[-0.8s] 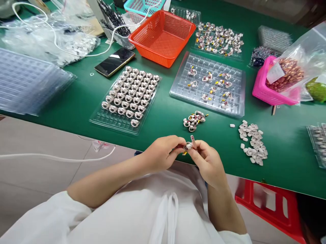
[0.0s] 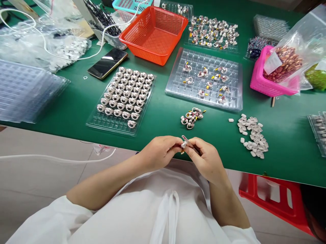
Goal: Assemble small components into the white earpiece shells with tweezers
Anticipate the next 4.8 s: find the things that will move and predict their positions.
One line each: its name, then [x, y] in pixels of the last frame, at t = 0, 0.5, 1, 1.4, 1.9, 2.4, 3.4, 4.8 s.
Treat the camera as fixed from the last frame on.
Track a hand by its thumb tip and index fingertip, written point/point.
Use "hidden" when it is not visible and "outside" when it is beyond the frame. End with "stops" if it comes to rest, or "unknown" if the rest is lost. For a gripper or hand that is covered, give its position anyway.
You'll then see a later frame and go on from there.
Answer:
metal tweezers: [190, 144] [195, 151] [193, 153] [202, 153] [213, 151] [223, 151] [215, 161] [215, 169]
left hand: [180, 147]/[185, 149] [183, 149]/[183, 146] [184, 148]/[184, 146] [184, 151]/[184, 150] [185, 147]/[184, 144] [184, 145]/[183, 141] [182, 148]/[185, 144] [191, 145]/[188, 143]
right hand: [185, 147]/[182, 150] [186, 150]/[183, 149] [189, 153]/[184, 151] [190, 156]/[178, 151] [194, 157]/[187, 147] [211, 147]/[203, 142] [202, 159]/[200, 155] [202, 163]/[202, 158]

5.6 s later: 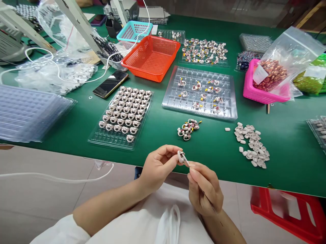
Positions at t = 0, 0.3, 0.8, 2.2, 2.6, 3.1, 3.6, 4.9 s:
metal tweezers: [199, 182] [201, 189] [216, 187] [208, 184] [206, 185] [203, 189] [201, 190] [207, 182]
left hand: [184, 155]/[182, 153] [178, 155]/[181, 152] [179, 153]/[180, 151] [182, 156]/[183, 152] [184, 156]/[182, 153] [178, 156]/[181, 152] [174, 154]/[182, 151] [179, 153]/[179, 150]
right hand: [192, 178]/[193, 172] [188, 173]/[187, 164] [201, 173]/[203, 168] [197, 177]/[196, 173] [197, 176]/[196, 173] [192, 178]/[190, 170] [189, 175]/[185, 166] [195, 175]/[194, 169]

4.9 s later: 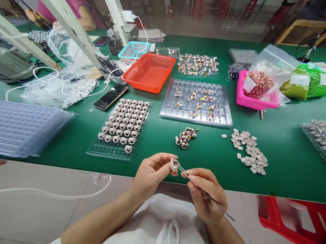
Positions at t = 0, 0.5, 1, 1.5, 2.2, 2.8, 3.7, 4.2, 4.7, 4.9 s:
white earpiece shell: [174, 165] [174, 164] [174, 164] [176, 165] [175, 163] [174, 167] [180, 172] [180, 175] stops
metal tweezers: [205, 192] [203, 194] [200, 193] [197, 196] [195, 194] [214, 180] [196, 166] [197, 168] stops
left hand: [177, 162]/[177, 159] [176, 161]/[177, 160] [175, 162]/[177, 159] [178, 164]/[178, 160] [174, 163]/[177, 158] [179, 167]/[179, 165] [181, 173]/[185, 164] [181, 175]/[187, 169] [183, 176]/[188, 167] [183, 176]/[186, 169]
right hand: [193, 185]/[191, 179] [192, 187]/[189, 181] [191, 186]/[188, 181] [189, 186]/[187, 182] [185, 183]/[182, 175] [201, 173]/[191, 168] [181, 169]/[185, 170] [181, 173]/[187, 173] stops

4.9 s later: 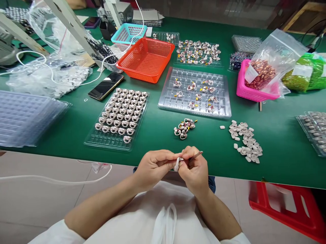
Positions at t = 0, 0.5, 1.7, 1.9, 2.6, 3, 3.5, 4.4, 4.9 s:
white earpiece shell: [178, 164] [178, 160] [177, 156] [178, 158] [181, 160] [182, 160] [180, 162] [183, 161] [177, 159]
metal tweezers: [194, 158] [193, 155] [194, 155] [194, 153] [195, 155] [197, 156] [190, 152] [197, 154] [202, 157]
left hand: [181, 164]/[185, 157] [182, 158]/[184, 153] [180, 155]/[180, 149] [179, 159]/[182, 153] [177, 159]/[184, 153] [178, 161]/[184, 154] [178, 161]/[183, 156] [181, 163]/[185, 158] [180, 158]/[179, 158]
right hand: [179, 163]/[186, 162] [180, 161]/[181, 160] [182, 159]/[179, 160] [182, 159]/[180, 161] [183, 159]/[183, 161] [184, 160]/[184, 161] [180, 161]/[183, 159] [185, 159]/[185, 158] [189, 158]/[184, 159]

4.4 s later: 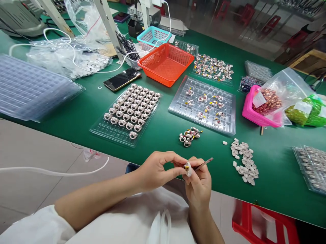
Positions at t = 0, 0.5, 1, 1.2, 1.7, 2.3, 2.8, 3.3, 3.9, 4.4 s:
white earpiece shell: [188, 169] [183, 166] [181, 160] [181, 161] [181, 161] [180, 165] [181, 168] [183, 163] [184, 159] [191, 161]
metal tweezers: [202, 165] [206, 169] [221, 182] [214, 182] [213, 183] [212, 167] [216, 172] [205, 207] [270, 199] [241, 189]
left hand: [186, 170]/[189, 166] [186, 165]/[184, 165] [185, 160]/[181, 158] [184, 160]/[181, 158] [185, 159]/[182, 158] [183, 163]/[181, 163] [186, 167]/[185, 164] [186, 164]/[185, 164] [190, 162]/[185, 162] [195, 162]/[193, 164]
right hand: [190, 167]/[189, 167] [193, 167]/[188, 167] [222, 184]/[212, 174] [211, 184]/[208, 174] [209, 183]/[205, 175] [212, 165]/[205, 164] [212, 173]/[204, 171] [197, 196]/[186, 195] [274, 201]/[257, 195] [235, 156]/[233, 154]

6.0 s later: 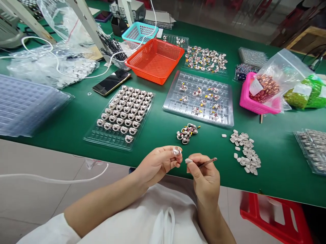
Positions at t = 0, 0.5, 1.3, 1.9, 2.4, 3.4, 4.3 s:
white earpiece shell: [177, 152] [180, 161] [179, 166] [181, 166] [183, 165] [182, 170] [198, 178]
metal tweezers: [205, 164] [204, 166] [199, 167] [200, 166] [197, 163] [197, 170] [204, 170]
small white cap: [188, 161] [186, 165] [182, 164] [183, 162] [184, 162] [183, 166] [192, 172]
left hand: [181, 151]/[182, 155] [183, 159]/[183, 162] [178, 163]/[183, 161] [180, 163]/[186, 160] [177, 164]/[191, 159] [184, 167]/[185, 162] [194, 191]/[194, 154]
right hand: [189, 163]/[191, 163] [187, 166]/[188, 164] [184, 167]/[185, 163] [185, 166]/[186, 163] [186, 163]/[182, 159] [184, 170]/[182, 167] [191, 176]/[184, 169]

